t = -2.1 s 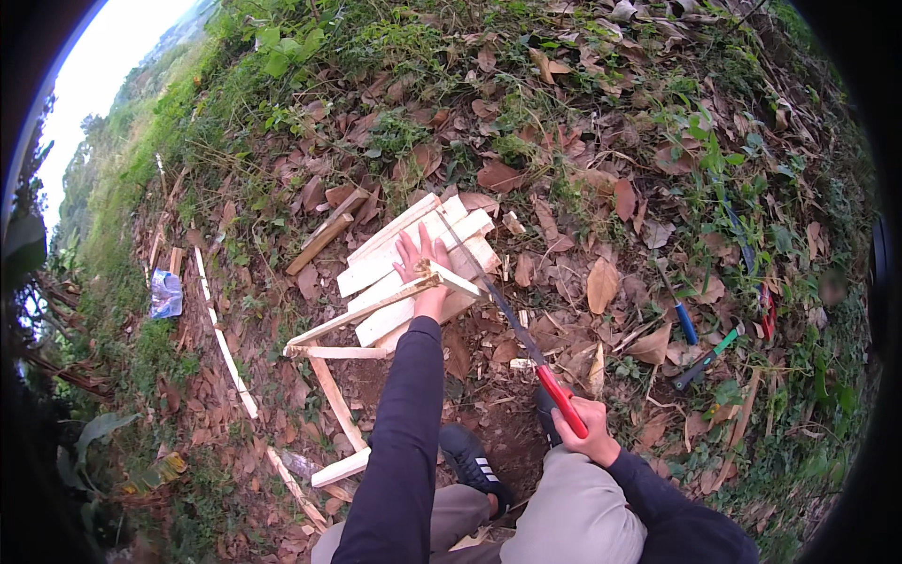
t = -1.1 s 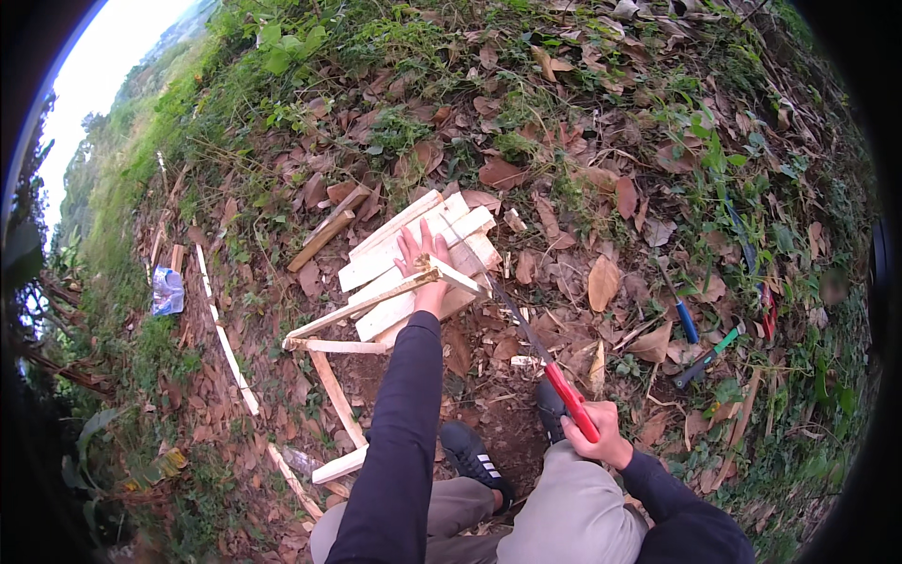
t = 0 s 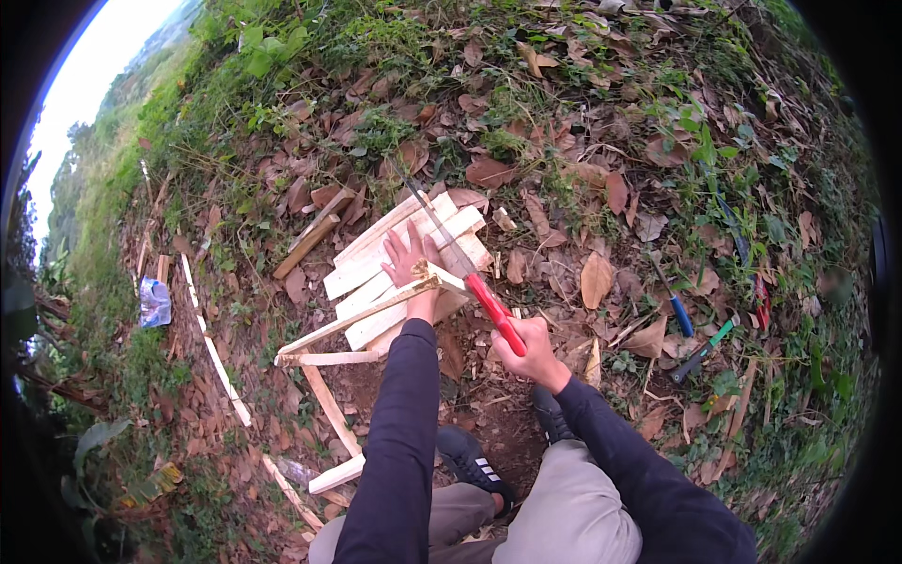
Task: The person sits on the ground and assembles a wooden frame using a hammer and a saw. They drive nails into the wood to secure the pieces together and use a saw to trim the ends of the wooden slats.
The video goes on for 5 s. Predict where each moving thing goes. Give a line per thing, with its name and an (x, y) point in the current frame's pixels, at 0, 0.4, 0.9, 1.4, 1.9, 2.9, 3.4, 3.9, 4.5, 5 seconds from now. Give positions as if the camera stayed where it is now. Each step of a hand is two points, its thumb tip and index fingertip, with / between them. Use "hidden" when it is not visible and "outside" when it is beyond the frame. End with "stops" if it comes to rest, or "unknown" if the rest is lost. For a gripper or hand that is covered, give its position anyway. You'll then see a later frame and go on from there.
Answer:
red-handled hand saw: (467, 271) (474, 275) (469, 282) (483, 279) (506, 308) (497, 307) (492, 298) (494, 305) (481, 281) (490, 300)
right hand: (499, 337)/(502, 340) (510, 344)/(514, 347) (502, 355)/(509, 357) (517, 347)/(519, 349) (527, 373)/(542, 381) (518, 376)/(533, 384) (515, 374)/(528, 381) (527, 384)/(531, 385) (513, 355)/(517, 359) (519, 364)/(527, 372)

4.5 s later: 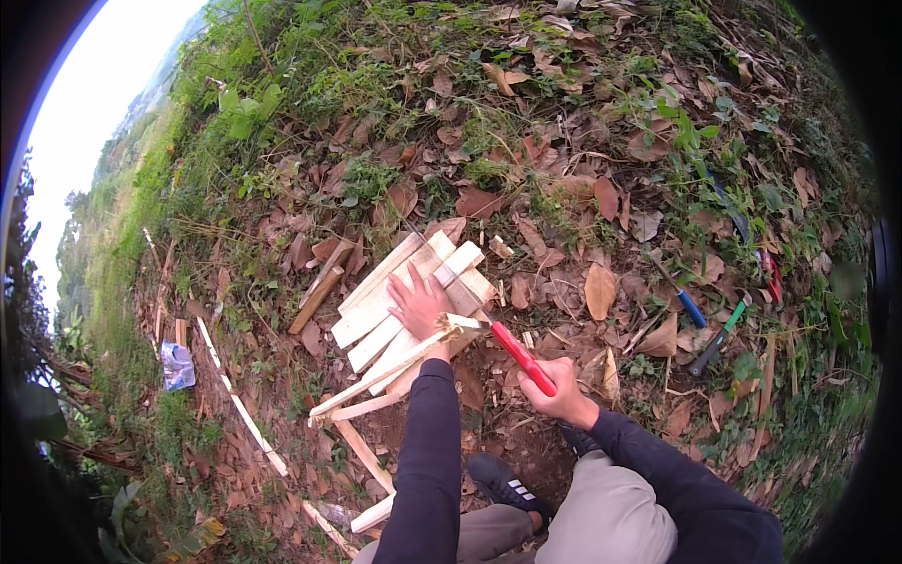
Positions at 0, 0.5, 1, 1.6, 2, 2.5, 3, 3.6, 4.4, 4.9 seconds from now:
red-handled hand saw: (486, 314) (498, 331) (533, 367) (527, 355) (530, 350) (536, 365) (540, 369) (515, 361) (500, 332) (492, 324)
slatted wooden frame: (406, 324) (404, 324) (408, 320) (414, 325) (410, 323) (408, 323) (407, 321) (402, 321) (373, 288) (374, 283)
left hand: (432, 278)/(410, 265) (431, 279)/(409, 265) (433, 276)/(411, 262) (441, 277)/(414, 263) (441, 273)/(417, 255) (440, 274)/(422, 256) (444, 277)/(427, 258) (441, 346)/(424, 310) (416, 319)/(415, 280) (424, 305)/(420, 273)
right hand: (527, 382)/(531, 385) (535, 389)/(543, 395) (571, 430)/(575, 432) (551, 427)/(568, 434) (559, 417)/(578, 431) (572, 427)/(576, 428) (579, 428)/(586, 430) (546, 431)/(563, 437) (529, 407)/(551, 420) (521, 393)/(538, 408)

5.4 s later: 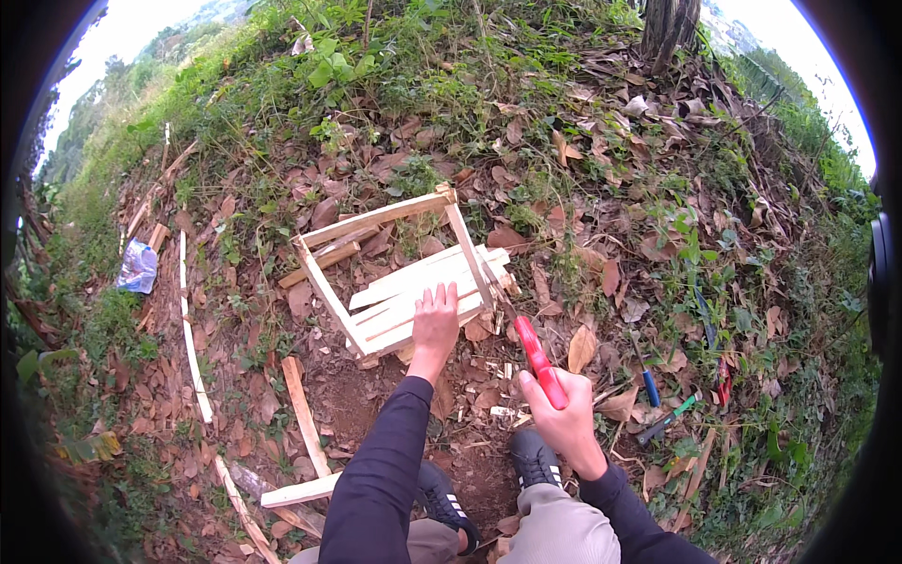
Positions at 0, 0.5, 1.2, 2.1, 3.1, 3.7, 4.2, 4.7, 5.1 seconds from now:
red-handled hand saw: (517, 316) (512, 328) (505, 324) (515, 303) (509, 330) (522, 342) (505, 308) (510, 319) (523, 345)
slatted wooden frame: (406, 279) (409, 297) (404, 295) (415, 286) (401, 291) (401, 285) (399, 272) (399, 264) (386, 281)
left hand: (450, 303)/(449, 284) (454, 314)/(450, 293) (449, 310)/(446, 289) (453, 307)/(456, 283) (440, 313)/(443, 289) (447, 301)/(449, 280) (442, 294)/(446, 274) (432, 292)/(439, 276) (425, 310)/(432, 287)
right hand: (524, 379)/(537, 400) (529, 387)/(550, 409) (524, 386)/(536, 407) (528, 362)/(538, 376) (524, 396)/(534, 403) (528, 404)/(541, 427) (514, 374)/(526, 395) (523, 390)/(538, 410) (544, 426)/(561, 445)

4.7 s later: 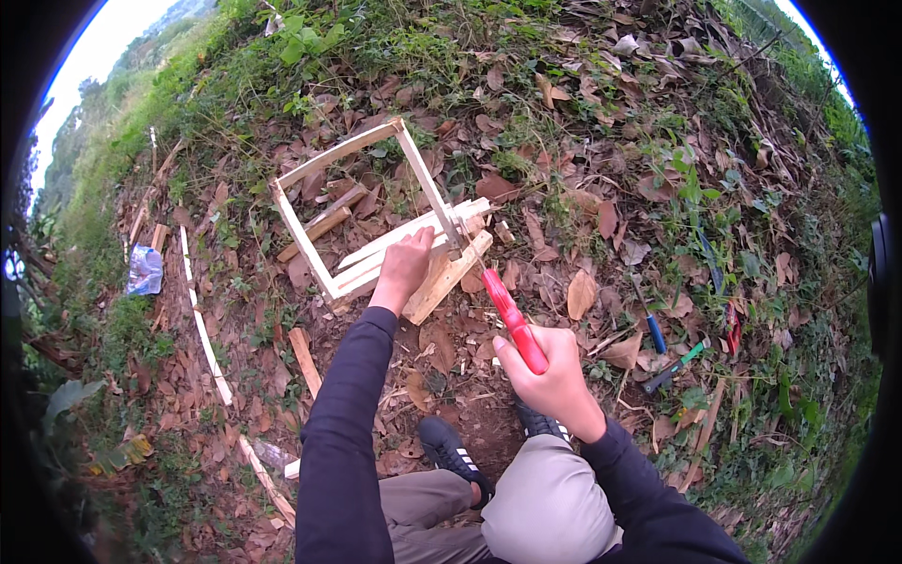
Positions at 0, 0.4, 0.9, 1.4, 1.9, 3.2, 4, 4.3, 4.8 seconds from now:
red-handled hand saw: (488, 272) (502, 298) (627, 385) (663, 410) (643, 380) (621, 376) (617, 382) (591, 354) (603, 375)
slatted wooden frame: (386, 226) (373, 244) (476, 247) (558, 277) (495, 267) (472, 297) (454, 296) (469, 323) (466, 313)
left hand: (423, 249)/(428, 232) (415, 269)/(419, 245) (526, 299)/(539, 268) (589, 330)/(602, 308) (543, 320)/(561, 288) (517, 325)/(529, 296) (501, 329)/(516, 301) (507, 348)/(520, 322) (510, 337)/(516, 313)
right hand: (505, 344)/(524, 365) (529, 382)/(548, 401) (621, 464)/(633, 480) (651, 478)/(657, 496) (642, 455)/(652, 471) (625, 440)/(638, 461) (624, 443)/(638, 463) (599, 410)/(612, 425) (608, 429)/(621, 446)

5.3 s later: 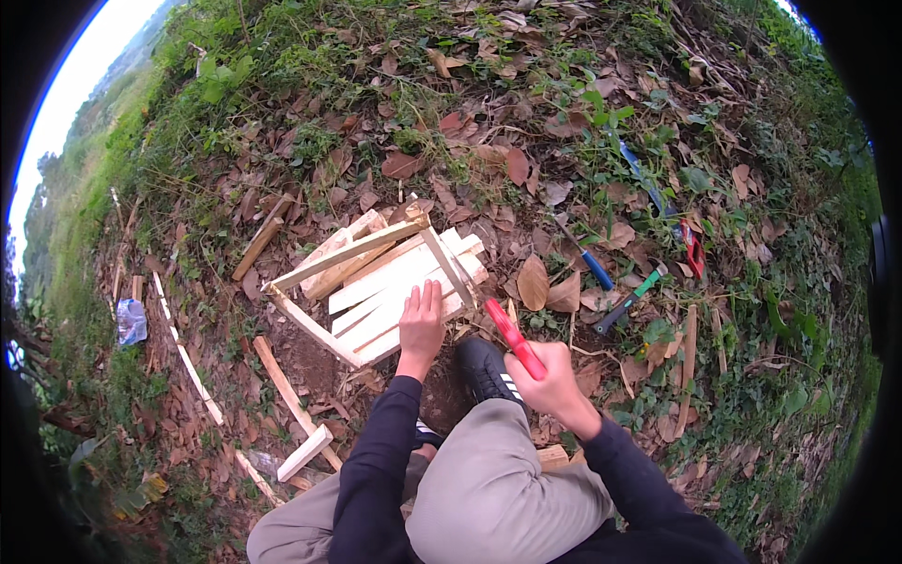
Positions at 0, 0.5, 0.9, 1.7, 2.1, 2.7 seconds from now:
red-handled hand saw: (488, 300) (485, 297) (496, 325) (503, 333) (481, 288) (496, 334)
right hand: (513, 366)/(532, 381) (509, 364)/(523, 379) (516, 386)/(527, 401) (518, 387)/(528, 398) (496, 350)/(511, 363) (517, 385)/(536, 398)

